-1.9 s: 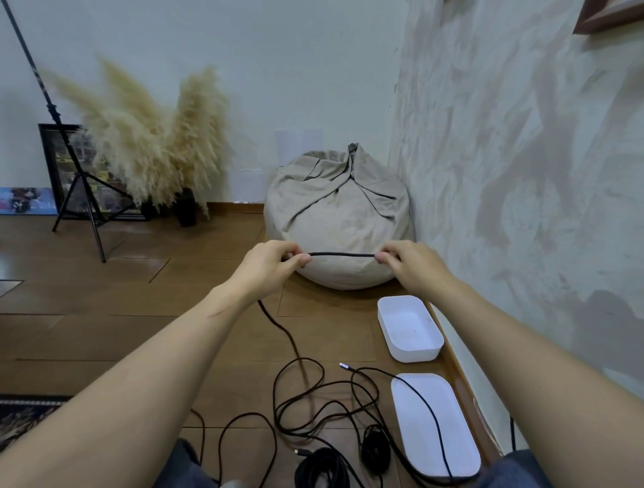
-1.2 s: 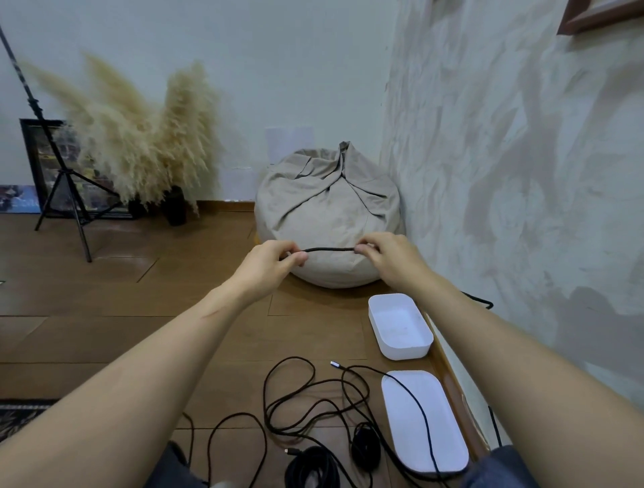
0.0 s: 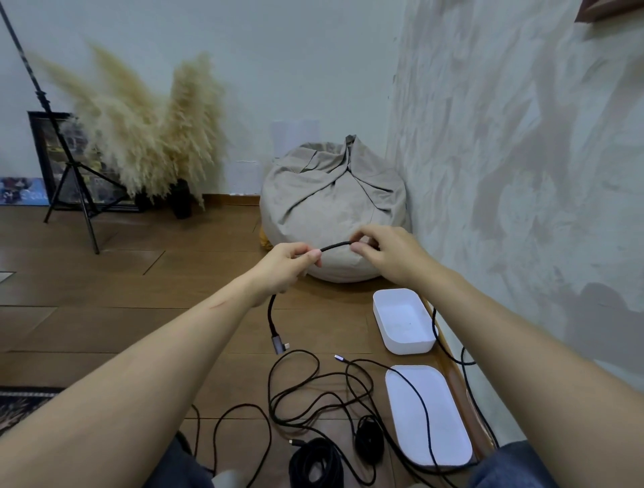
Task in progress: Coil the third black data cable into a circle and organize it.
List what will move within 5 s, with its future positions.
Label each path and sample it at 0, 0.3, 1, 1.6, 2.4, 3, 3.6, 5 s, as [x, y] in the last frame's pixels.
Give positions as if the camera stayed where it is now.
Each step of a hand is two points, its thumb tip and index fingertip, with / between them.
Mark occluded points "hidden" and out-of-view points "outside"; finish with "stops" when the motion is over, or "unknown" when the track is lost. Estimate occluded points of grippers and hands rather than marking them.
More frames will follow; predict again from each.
black data cable: [336, 244] [342, 247] [335, 249] [335, 252] [333, 237] [317, 229] [339, 259] [326, 228]
left hand: [318, 248]/[319, 265] [320, 250]/[320, 268] [326, 254]/[330, 271] [329, 263]/[338, 269] [336, 258]/[350, 258] [322, 234]/[331, 229] [337, 249]/[356, 249] [327, 214]/[334, 205]
right hand: [353, 242]/[352, 243] [362, 239]/[361, 242] [348, 240]/[346, 242] [352, 242]/[353, 247] [355, 216]/[351, 217] [327, 270]/[334, 277] [345, 235]/[340, 242] [320, 254]/[315, 268]

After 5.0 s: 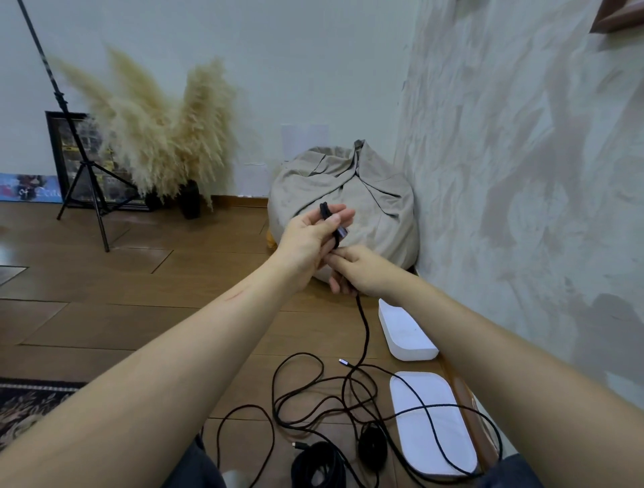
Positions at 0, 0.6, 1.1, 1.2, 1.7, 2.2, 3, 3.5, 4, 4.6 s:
black data cable: [336, 232] [336, 257] [343, 246] [348, 250] [337, 226] [329, 265] [353, 243] [344, 232] [333, 256] [344, 263]
left hand: [337, 219]/[345, 209] [342, 240]/[360, 246] [346, 250]/[360, 257] [352, 255]/[364, 260] [337, 214]/[347, 206] [335, 242]/[347, 259] [361, 252]/[373, 256] [347, 215]/[359, 209] [339, 241]/[348, 252] [357, 237]/[365, 254]
right hand: [329, 257]/[323, 272] [355, 235]/[349, 244] [367, 234]/[353, 237] [368, 230]/[355, 233] [331, 254]/[320, 262] [355, 238]/[351, 251] [365, 224]/[360, 225] [337, 253]/[334, 268] [350, 246]/[345, 260] [361, 224]/[358, 229]

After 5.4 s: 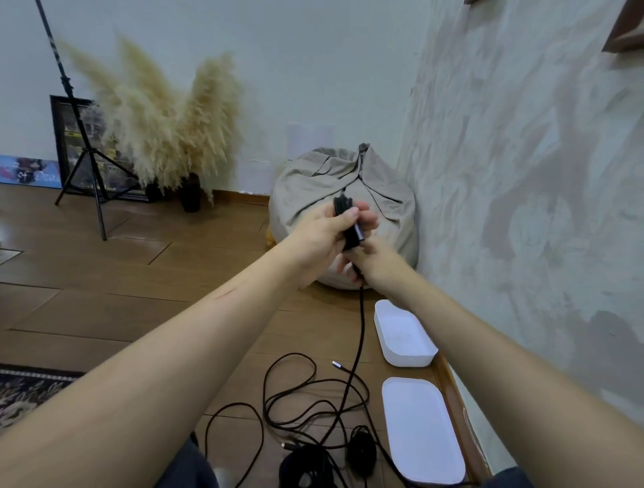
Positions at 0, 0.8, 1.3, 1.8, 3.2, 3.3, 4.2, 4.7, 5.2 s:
black data cable: [350, 231] [351, 267] [351, 265] [349, 226] [335, 243] [344, 246] [345, 261] [299, 199] [343, 256]
left hand: [356, 211]/[368, 208] [365, 238]/[372, 257] [366, 241]/[373, 256] [356, 197]/[364, 201] [344, 250]/[328, 263] [355, 249]/[345, 267] [363, 236]/[370, 257] [311, 202]/[318, 213] [358, 261]/[351, 282]
right hand: [342, 246]/[337, 256] [361, 227]/[364, 228] [369, 225]/[364, 232] [342, 245]/[338, 254] [379, 241]/[377, 246] [375, 219]/[371, 223] [372, 217]/[366, 219] [308, 272]/[306, 280] [359, 257]/[351, 263]

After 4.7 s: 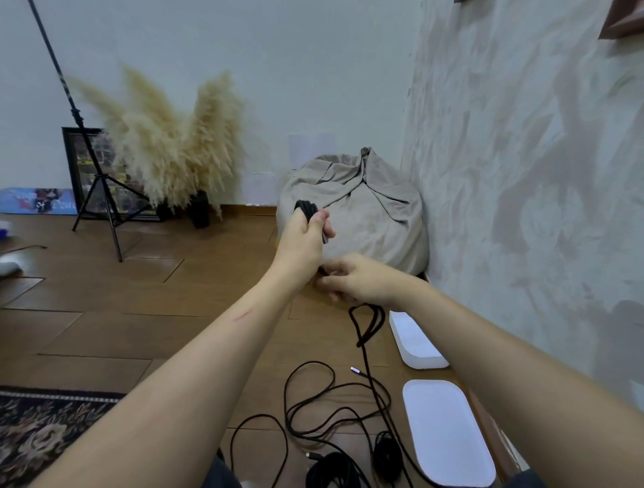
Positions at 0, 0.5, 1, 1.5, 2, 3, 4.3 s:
black data cable: [307, 210] [354, 263] [324, 252] [321, 256] [315, 259] [316, 259] [300, 254]
left hand: [318, 212]/[326, 223] [369, 267]/[364, 288] [334, 253]/[322, 272] [329, 259]/[318, 277] [322, 261]/[315, 278] [324, 261]/[316, 280] [308, 253]/[302, 272]
right hand: [320, 282]/[319, 289] [369, 263]/[362, 270] [366, 261]/[377, 266] [371, 256]/[367, 253] [372, 267]/[372, 266] [367, 289]/[370, 277] [392, 261]/[370, 240]

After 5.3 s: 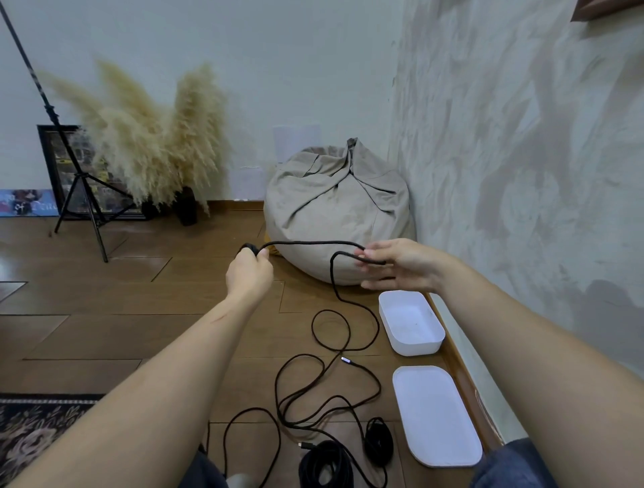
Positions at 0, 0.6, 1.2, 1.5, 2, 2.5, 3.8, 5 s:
black data cable: [252, 249] [229, 246] [299, 247] [310, 248] [331, 263] [317, 220] [335, 253] [272, 206]
left hand: [261, 247]/[260, 263] [239, 244]/[239, 260] [308, 248]/[307, 268] [323, 249]/[321, 270] [343, 234]/[349, 254] [320, 190]/[327, 201] [344, 225]/[350, 244] [285, 204]/[293, 220]
right hand: [361, 257]/[352, 257] [373, 246]/[371, 237] [362, 247]/[365, 234] [334, 240]/[329, 243] [343, 216]/[341, 215] [315, 243]/[323, 265] [349, 212]/[341, 214] [306, 256]/[311, 268]

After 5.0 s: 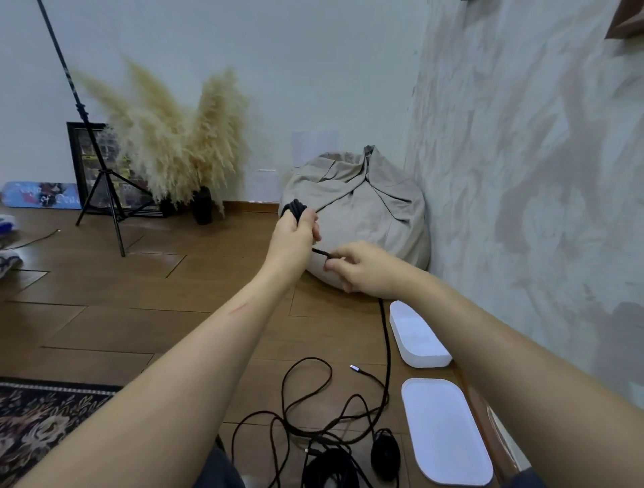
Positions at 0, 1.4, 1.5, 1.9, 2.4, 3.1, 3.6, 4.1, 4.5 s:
black data cable: [296, 210] [327, 247] [346, 257] [355, 253] [370, 258] [314, 207] [358, 255] [366, 260] [361, 253]
left hand: [308, 209]/[316, 225] [332, 222]/[339, 245] [356, 219]/[367, 244] [366, 221]/[373, 244] [382, 228]/[389, 250] [331, 209]/[333, 228] [359, 216]/[379, 246] [378, 225]/[387, 247] [369, 218]/[377, 242]
right hand: [327, 262]/[331, 273] [355, 219]/[350, 232] [361, 207]/[356, 219] [375, 213]/[367, 213] [378, 211]/[371, 211] [335, 268]/[334, 278] [361, 225]/[375, 237] [379, 221]/[375, 232] [375, 208]/[369, 216]

